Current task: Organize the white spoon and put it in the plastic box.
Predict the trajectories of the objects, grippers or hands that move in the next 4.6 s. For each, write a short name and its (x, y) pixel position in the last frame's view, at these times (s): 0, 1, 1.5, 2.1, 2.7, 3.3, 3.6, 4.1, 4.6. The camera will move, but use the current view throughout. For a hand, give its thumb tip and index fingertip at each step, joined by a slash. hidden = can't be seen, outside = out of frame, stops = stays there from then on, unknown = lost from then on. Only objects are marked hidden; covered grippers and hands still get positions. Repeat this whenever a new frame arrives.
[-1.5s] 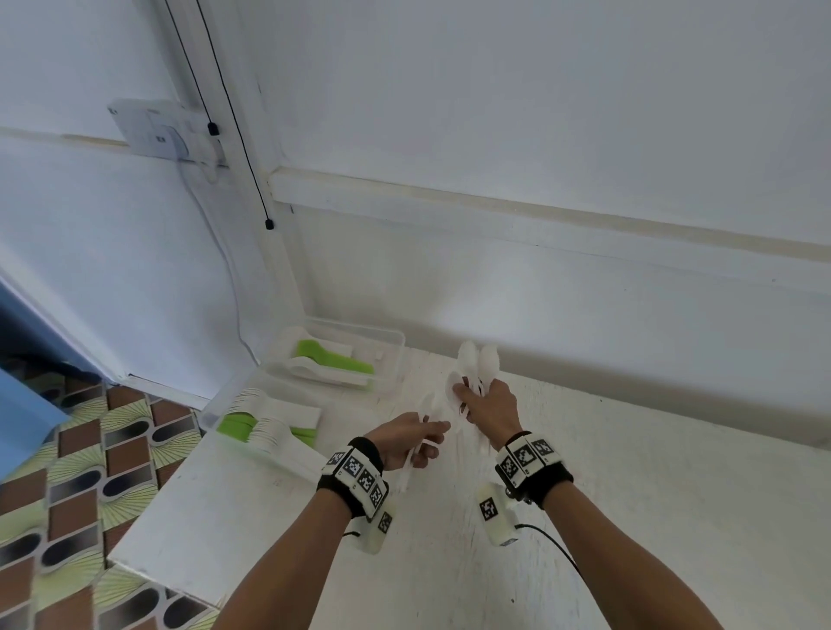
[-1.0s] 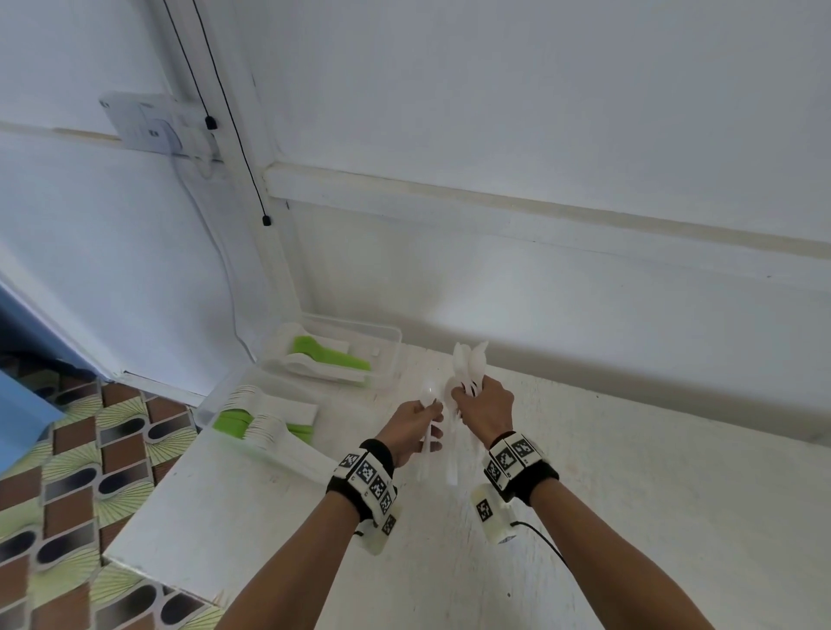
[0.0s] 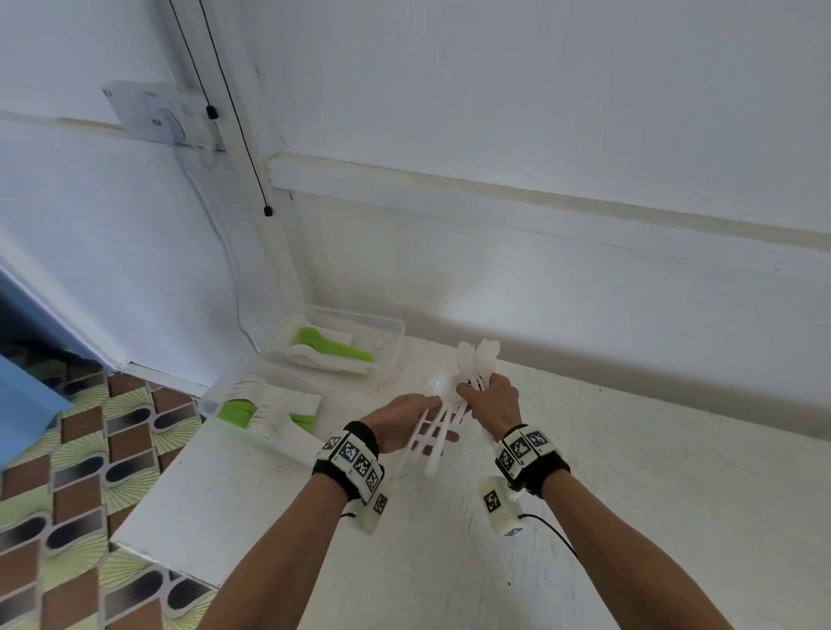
stack of white plastic spoons: (430, 422) (418, 421) (425, 417) (435, 417) (429, 442) (424, 433) (422, 421) stops
fanned bunch of white plastic spoons: (475, 370) (465, 408) (456, 415) (461, 415) (489, 384) (470, 405) (454, 408) (446, 400) (452, 398)
left hand: (439, 401)/(455, 419) (420, 391)/(427, 406) (436, 398)/(443, 411) (457, 428)/(462, 425) (446, 431)/(439, 437) (434, 418)/(436, 420) (432, 389)/(434, 404) (428, 400)/(446, 408) (426, 398)/(438, 409)
right hand: (460, 387)/(466, 391) (444, 392)/(438, 404) (439, 401)/(433, 413) (440, 391)/(440, 406) (463, 384)/(465, 391) (441, 389)/(438, 402) (445, 398)/(448, 400) (437, 392)/(436, 404) (436, 401)/(434, 405)

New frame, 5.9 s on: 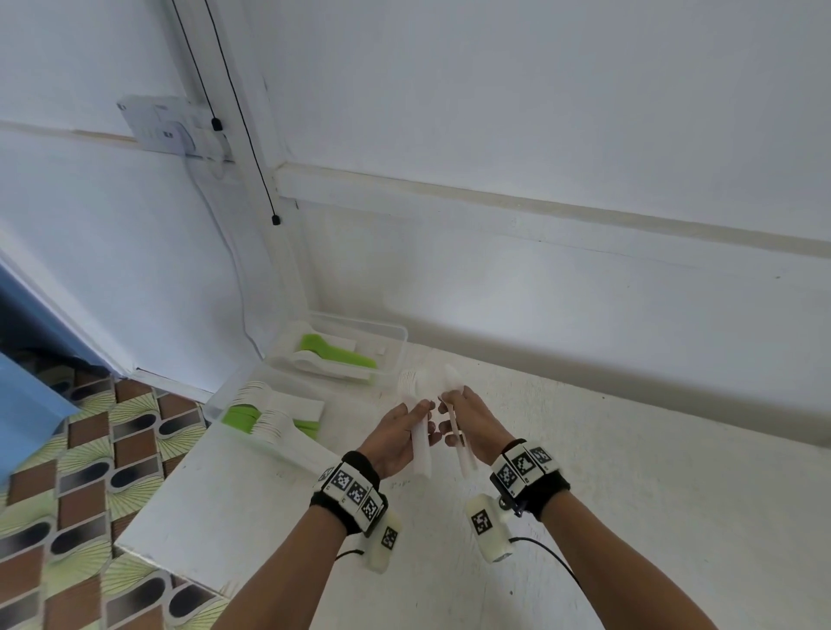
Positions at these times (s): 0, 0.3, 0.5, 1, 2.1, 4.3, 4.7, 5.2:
fanned bunch of white plastic spoons: (456, 410) (461, 400) (470, 380) hidden hidden hidden hidden hidden
left hand: (427, 404)/(435, 410) (431, 404)/(435, 402) (430, 401)/(432, 405) (436, 404)/(440, 404) (447, 418)/(439, 405) unknown
right hand: (444, 396)/(440, 401) (446, 388)/(445, 393) (459, 377)/(452, 384) (438, 392)/(439, 403) (432, 397)/(418, 406) unknown

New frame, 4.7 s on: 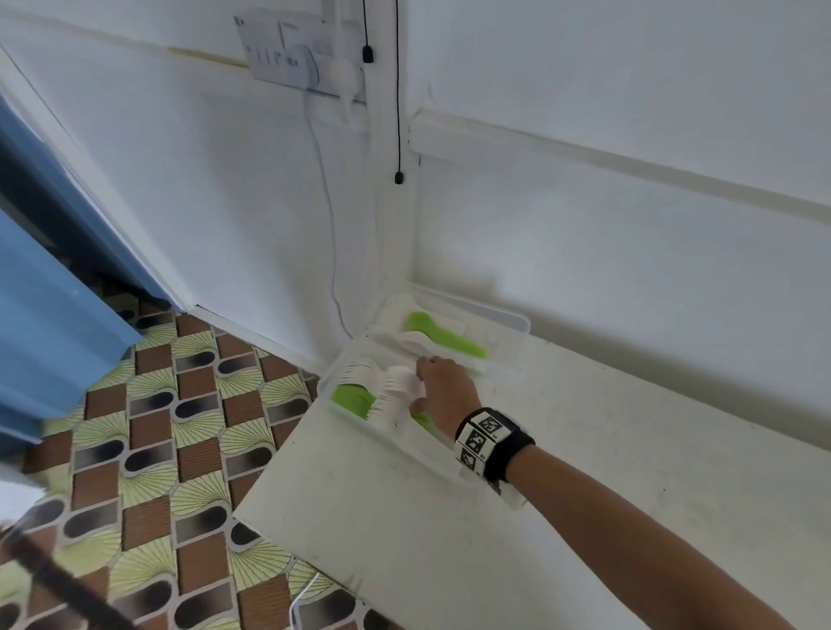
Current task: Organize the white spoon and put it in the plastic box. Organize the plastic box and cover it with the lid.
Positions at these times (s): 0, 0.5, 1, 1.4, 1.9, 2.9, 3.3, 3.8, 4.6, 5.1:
clear plastic box full of white and green spoons: (400, 410) (400, 410) (400, 410) (400, 410) (473, 427) (629, 464) stops
translucent plastic lid: hidden hidden hidden hidden hidden (415, 409) (519, 320) (650, 409) (610, 442) (626, 449)

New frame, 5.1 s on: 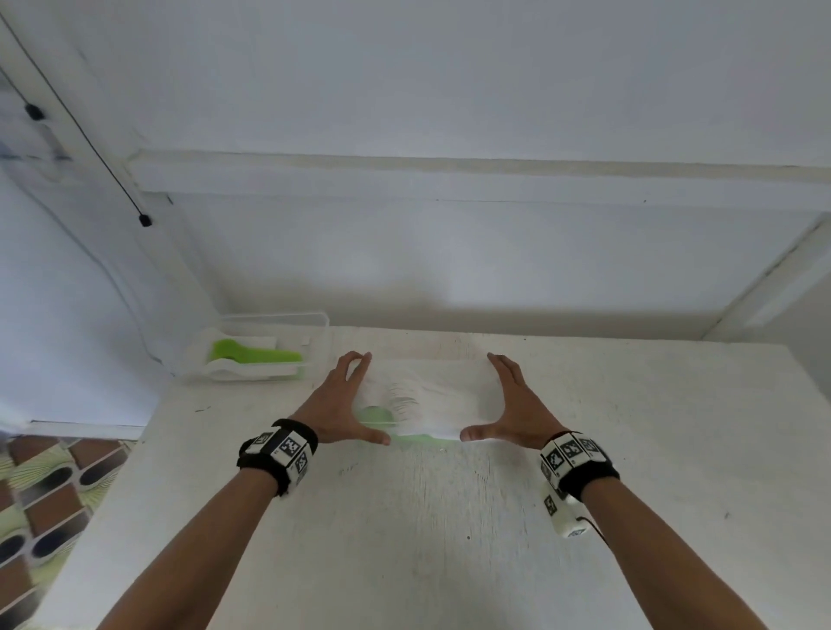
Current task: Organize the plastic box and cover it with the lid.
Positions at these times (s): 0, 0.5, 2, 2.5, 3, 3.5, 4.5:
clear plastic box full of white and green spoons: (426, 405) (432, 418) stops
clear plastic box with a few green and white utensils: (261, 348) (261, 348) (323, 330) (424, 342) (439, 349) stops
translucent plastic lid: (426, 394) (432, 408) (437, 413) stops
translucent plastic lid: hidden hidden (237, 365) (262, 270) (414, 293) (435, 327) (435, 339)
left hand: (388, 440)/(366, 353) (397, 456)/(374, 361) (191, 366)/(187, 361) (178, 295)/(184, 288) (322, 303)/(332, 295) (344, 339)/(373, 319) (384, 355)/(369, 315)
right hand: (462, 436)/(491, 354) (469, 450)/(492, 371) (402, 322)/(399, 308) (505, 337)/(495, 322) (512, 269)/(490, 291) (495, 304)/(513, 285) (494, 374)/(504, 320)

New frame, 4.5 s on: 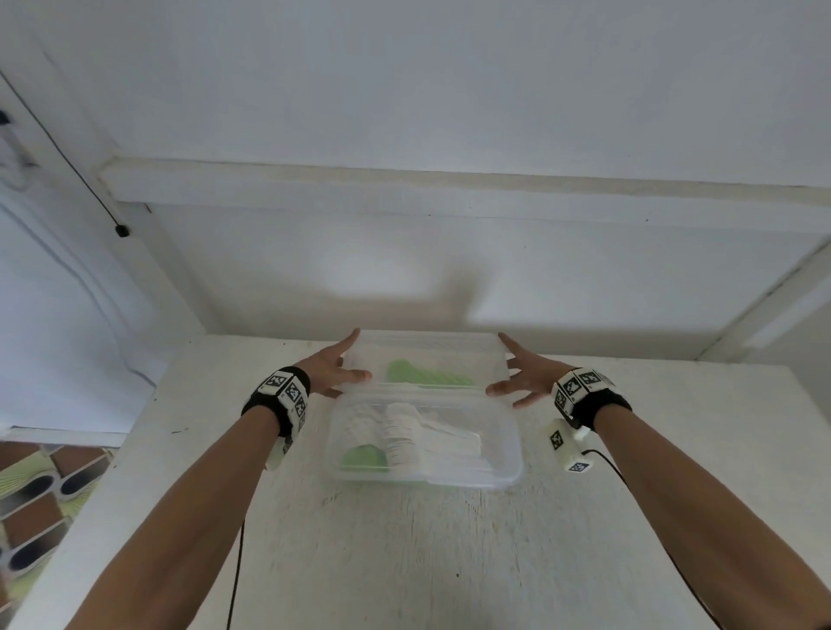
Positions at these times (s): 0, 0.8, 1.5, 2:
clear plastic box with a few green and white utensils: (426, 369) (430, 371) (432, 370) (443, 367)
translucent plastic lid: (426, 359) (430, 360) (432, 360) (443, 357)
left hand: (372, 376)/(357, 331) (371, 386)/(348, 342) (387, 391)/(369, 328) (387, 441)/(386, 353)
right hand: (487, 398)/(499, 338) (499, 432)/(505, 365) (480, 398)/(491, 330) (516, 452)/(502, 355)

